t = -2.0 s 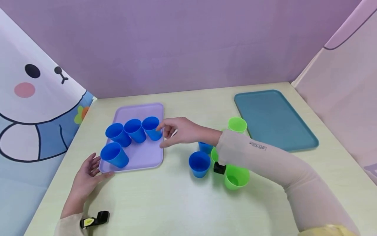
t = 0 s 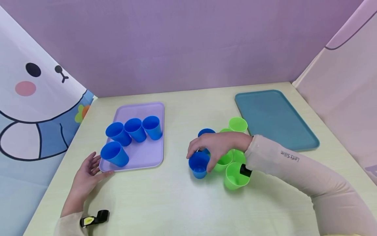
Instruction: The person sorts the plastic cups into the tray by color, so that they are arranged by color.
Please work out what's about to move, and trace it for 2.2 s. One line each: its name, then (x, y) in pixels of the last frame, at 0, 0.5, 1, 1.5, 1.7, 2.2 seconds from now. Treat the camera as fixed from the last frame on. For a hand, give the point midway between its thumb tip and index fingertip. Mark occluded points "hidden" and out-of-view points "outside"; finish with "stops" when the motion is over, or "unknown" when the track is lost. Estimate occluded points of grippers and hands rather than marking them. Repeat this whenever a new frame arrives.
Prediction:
blue plastic cup: (199, 164) (190, 160) (173, 151) (160, 150) (156, 150) (148, 150)
right hand: (196, 166) (186, 160) (168, 151) (156, 150) (152, 150) (142, 149)

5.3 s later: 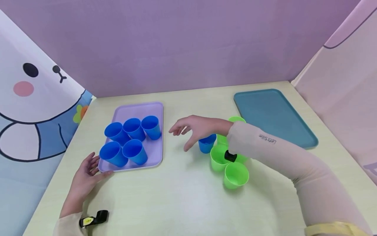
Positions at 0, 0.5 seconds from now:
right hand: (175, 141) (196, 137)

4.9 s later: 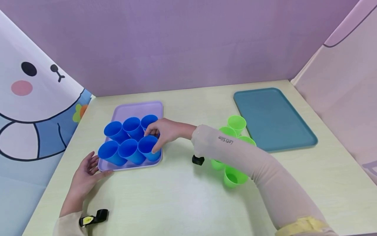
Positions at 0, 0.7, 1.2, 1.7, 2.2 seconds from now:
left hand: (100, 160) (100, 160) (100, 160) (90, 157) (76, 146)
right hand: (147, 145) (147, 144) (147, 143) (154, 135) (177, 121)

